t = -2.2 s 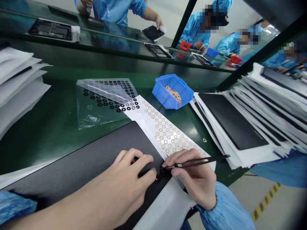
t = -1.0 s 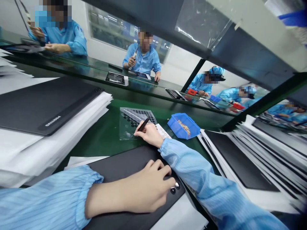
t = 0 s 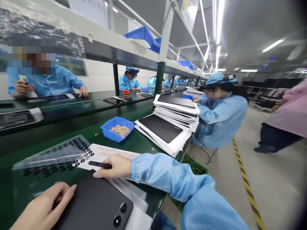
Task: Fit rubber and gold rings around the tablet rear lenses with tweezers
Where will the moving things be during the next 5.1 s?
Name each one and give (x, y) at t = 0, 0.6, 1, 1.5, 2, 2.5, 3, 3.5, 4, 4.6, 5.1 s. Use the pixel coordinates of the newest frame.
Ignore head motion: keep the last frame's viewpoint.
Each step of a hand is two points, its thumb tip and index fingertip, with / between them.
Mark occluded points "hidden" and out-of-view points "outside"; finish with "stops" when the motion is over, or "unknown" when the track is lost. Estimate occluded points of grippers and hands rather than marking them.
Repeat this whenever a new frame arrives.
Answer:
black tweezers: (101, 165) (100, 163) (110, 160) (109, 151) (116, 143) (119, 150) (128, 141) (125, 134) (119, 133) (119, 134) (122, 137)
black tablet: (89, 208) outside outside outside hidden hidden hidden hidden hidden hidden hidden
white protective sheet: (137, 214) (128, 193) (123, 178) (22, 224) hidden hidden hidden hidden hidden hidden hidden
white sheet of gold rings: (118, 158) (118, 158) (118, 158) (118, 158) (118, 158) (132, 176) (144, 172) (140, 170) (143, 164) stops
right hand: (94, 178)/(106, 176) (93, 166)/(110, 175) (95, 166)/(106, 164) (98, 157)/(106, 162) (105, 144)/(109, 155) (112, 147)/(114, 153) (120, 144)/(123, 146) (118, 138)/(121, 140) (112, 134)/(115, 137) (113, 135)/(116, 137) (116, 139)/(119, 145)

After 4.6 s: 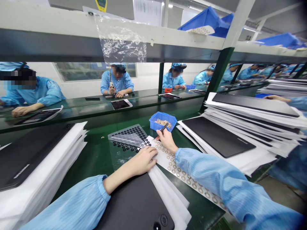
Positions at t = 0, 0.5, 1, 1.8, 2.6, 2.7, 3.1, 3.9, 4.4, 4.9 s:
black tweezers: (162, 130) (168, 134) (186, 193) (185, 195) (185, 194) (185, 194) (187, 196) (192, 200) stops
small gold ring: hidden (158, 149) (166, 218) (165, 217) (165, 216) (165, 216) (165, 216) (165, 216) (166, 215) (165, 213)
left hand: (157, 160)/(159, 156) (157, 157)/(158, 157) outside/(158, 228) outside outside outside/(164, 229) (150, 229)/(167, 221) outside/(166, 223) outside/(166, 220) outside/(169, 221)
right hand: (156, 130)/(159, 132) (161, 135)/(164, 141) (179, 191)/(179, 200) (178, 190)/(177, 201) (177, 191)/(177, 201) (177, 191)/(176, 202) (178, 197)/(177, 204) (184, 203)/(180, 201) (185, 201)/(180, 200) (185, 201)/(180, 199)

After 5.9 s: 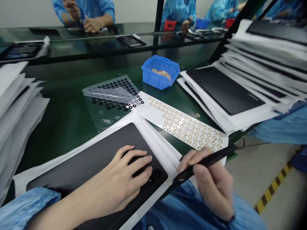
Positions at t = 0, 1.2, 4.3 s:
black tweezers: (204, 164) (106, 101) (178, 149)
left hand: (140, 176)/(153, 172) (91, 109)/(85, 117) outside
right hand: (200, 164)/(193, 164) (107, 105)/(107, 107) (160, 164)/(163, 167)

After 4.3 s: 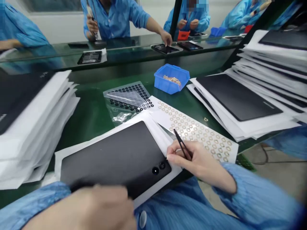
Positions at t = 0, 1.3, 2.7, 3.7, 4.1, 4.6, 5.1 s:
black tweezers: (182, 145) (189, 151) (192, 158) stops
left hand: (148, 210)/(126, 209) (152, 165)/(162, 160) (150, 165)/(162, 165) stops
right hand: (165, 156)/(168, 160) (176, 153)/(170, 163) (174, 166)/(175, 159) stops

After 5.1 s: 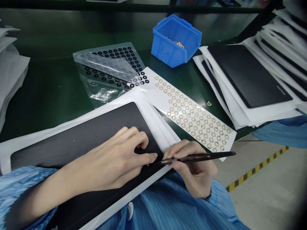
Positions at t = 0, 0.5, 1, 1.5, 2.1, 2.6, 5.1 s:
black tweezers: (197, 158) (205, 152) (199, 171) hidden (90, 76) (129, 69) (157, 83)
left hand: (143, 159)/(155, 159) (142, 158)/(155, 160) (143, 158)/(153, 160) (143, 161)/(152, 161) (144, 160)/(151, 159) (136, 144)/(142, 142) unknown
right hand: (175, 161)/(176, 158) (187, 154)/(186, 154) (172, 164)/(173, 166) (189, 140)/(193, 145) (87, 91)/(92, 92) (119, 79)/(124, 86) (140, 86)/(152, 92)

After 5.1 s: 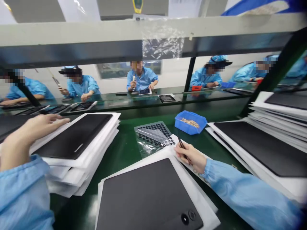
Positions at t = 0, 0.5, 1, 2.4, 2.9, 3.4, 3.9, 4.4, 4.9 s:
black tweezers: (183, 147) (183, 143) (184, 141) (203, 140) (220, 199) (221, 199) (221, 199) (224, 204) (227, 207)
white sheet of gold rings: (189, 157) (192, 156) (193, 152) (213, 167) stops
small gold ring: hidden hidden hidden (188, 153) (195, 212) stops
left hand: (73, 119)/(66, 122) (149, 154)/(149, 147) (143, 152)/(143, 145) (194, 172)/(193, 162) (177, 203)/(186, 202) (180, 224)/(195, 226) (180, 226)/(195, 227) (184, 224)/(197, 220) outside/(195, 217)
right hand: (173, 148)/(180, 151) (177, 148)/(181, 148) (176, 145)/(183, 146) (193, 141)/(196, 146) (206, 193)/(209, 205) (205, 195)/(208, 205) (205, 194)/(208, 206) (205, 200)/(206, 206) (212, 204)/(208, 204)

